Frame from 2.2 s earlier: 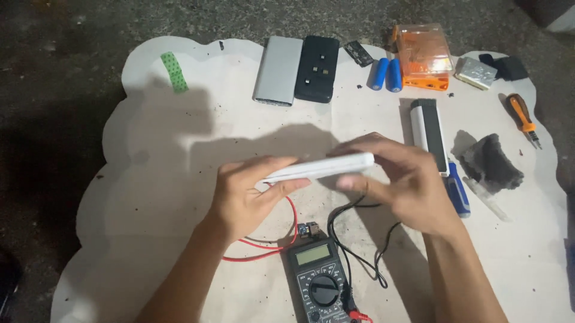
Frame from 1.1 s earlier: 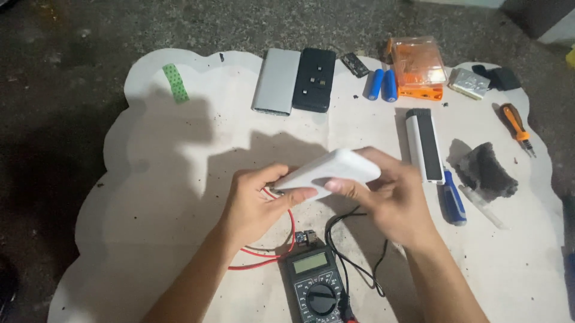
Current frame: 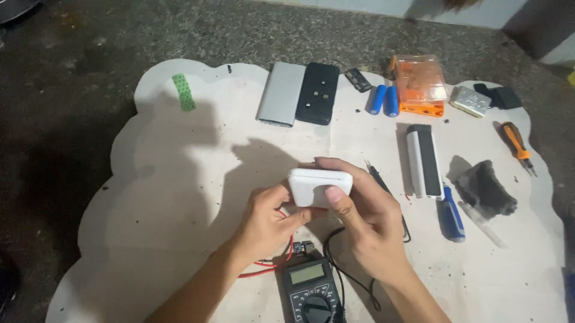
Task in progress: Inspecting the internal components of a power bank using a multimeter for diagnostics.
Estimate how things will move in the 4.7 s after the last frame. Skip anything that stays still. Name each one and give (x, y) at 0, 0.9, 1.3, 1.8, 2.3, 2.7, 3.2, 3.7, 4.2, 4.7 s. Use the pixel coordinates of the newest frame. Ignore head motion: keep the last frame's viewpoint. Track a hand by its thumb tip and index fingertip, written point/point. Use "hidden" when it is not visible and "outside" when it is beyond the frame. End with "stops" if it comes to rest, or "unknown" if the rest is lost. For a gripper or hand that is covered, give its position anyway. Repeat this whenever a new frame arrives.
white power bank: (319, 188) (306, 201) (305, 185) (304, 188) (301, 188) (320, 182) (324, 171) (304, 187) (316, 189) (311, 216)
left hand: (313, 211)/(311, 195) (316, 213)/(308, 189) (302, 194)/(291, 180) (303, 198)/(302, 174) (302, 194)/(300, 177) (300, 185)/(293, 177) (310, 192)/(296, 189) (299, 198)/(298, 178) (311, 205)/(290, 200) (310, 198)/(307, 194)
right hand: (331, 191)/(320, 165) (301, 213)/(305, 186) (317, 198)/(315, 181) (315, 198)/(314, 186) (311, 196)/(311, 185) (336, 181)/(359, 138) (318, 181)/(327, 158) (317, 205)/(313, 184) (329, 205)/(330, 176) (336, 183)/(332, 170)

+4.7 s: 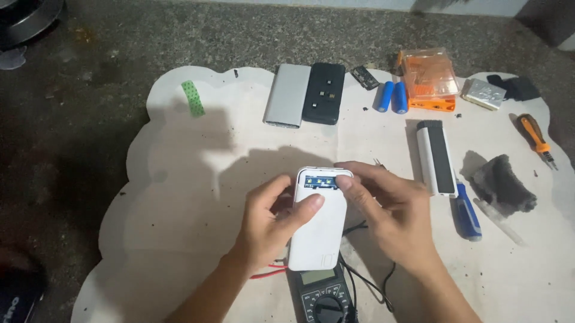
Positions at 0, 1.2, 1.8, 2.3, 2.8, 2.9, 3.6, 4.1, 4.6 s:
white power bank: (319, 218) (295, 203) (275, 185) (299, 187) (264, 154) (229, 134) (237, 133) (231, 132) (231, 132)
black power bank: (323, 93) (323, 93) (323, 93) (323, 93) (323, 93) (323, 93) (323, 93) (329, 91) (336, 110)
left hand: (318, 200)/(315, 196) (309, 205)/(311, 210) (283, 181)/(289, 161) (310, 188)/(305, 154) (253, 148)/(248, 135) (222, 124)/(221, 118) (226, 110)/(214, 100) (348, 129)/(329, 89) (325, 114)/(318, 102)
right hand: (344, 184)/(339, 171) (291, 233)/(312, 155) (282, 242)/(311, 162) (307, 227)/(319, 157) (295, 213)/(327, 148) (323, 192)/(347, 142) (377, 168)/(398, 140) (388, 168)/(406, 140) (380, 176)/(390, 150)

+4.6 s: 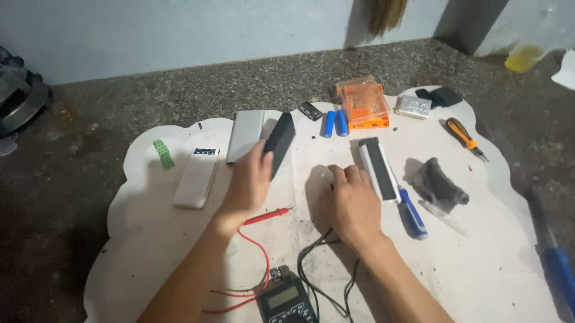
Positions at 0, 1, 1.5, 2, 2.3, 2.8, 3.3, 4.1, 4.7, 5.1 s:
black power bank: (279, 144) (306, 241) (298, 220) (286, 211) stops
red multimeter probe: (267, 215) (276, 206) (254, 187) (282, 221) (287, 232) (294, 233) (299, 233) stops
black multimeter probe: hidden hidden hidden (357, 199) (352, 220) (352, 223) (347, 228) (346, 242) stops
left hand: (268, 150)/(265, 140) (271, 205)/(272, 199) (247, 195)/(248, 188) (281, 221)/(284, 215) (292, 235)/(293, 223) (301, 235)/(302, 221) (304, 235)/(304, 219) (307, 236)/(301, 220) (311, 239)/(300, 221) (310, 239)/(297, 218)
right hand: (329, 194)/(335, 170) (322, 183)/(334, 174) (310, 250)/(309, 193) (336, 202)/(332, 193) (340, 230)/(335, 224) (336, 233)/(333, 231) (335, 236)/(338, 239) (329, 238)/(329, 238) (326, 239)/(325, 240) (324, 237)/(325, 238)

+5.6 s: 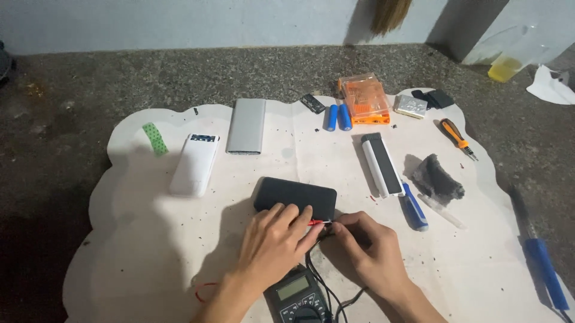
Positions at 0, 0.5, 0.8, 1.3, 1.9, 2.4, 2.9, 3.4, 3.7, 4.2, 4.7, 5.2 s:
black power bank: (296, 199) (296, 199) (291, 199) (288, 194) (311, 182) (308, 184) (308, 181) (304, 183) stops
black power bank cover: hidden hidden hidden hidden hidden (325, 142) (311, 152) (311, 152) (310, 151) (324, 153) (263, 201) (268, 205)
red multimeter probe: (311, 223) (308, 224) (308, 226) (304, 219) (302, 212) (299, 190) (267, 186) (272, 175) (272, 175) (239, 175) (221, 187) (221, 187)
black multimeter probe: (350, 233) (351, 231) (348, 231) (339, 228) (336, 229) (331, 227) (337, 222) hidden hidden hidden hidden (348, 190)
left hand: (320, 225)/(310, 209) (316, 224)/(301, 229) (316, 226)/(298, 232) (311, 218)/(294, 226) (308, 215)/(293, 222) (305, 191)/(296, 196) (282, 182)/(272, 183) (277, 186)/(273, 172) (278, 188)/(274, 173) (242, 183)/(234, 168) (228, 181)/(265, 161) (245, 174)/(285, 180)
right hand: (337, 227)/(335, 230) (338, 224)/(336, 228) (334, 228)/(334, 231) (327, 224)/(330, 226) (322, 227)/(329, 231) (323, 224)/(326, 229) (320, 220)/(325, 221) (303, 189)/(331, 170) (310, 155)/(344, 135) (318, 174)/(323, 162) (279, 228)/(278, 208) (380, 174)/(377, 163)

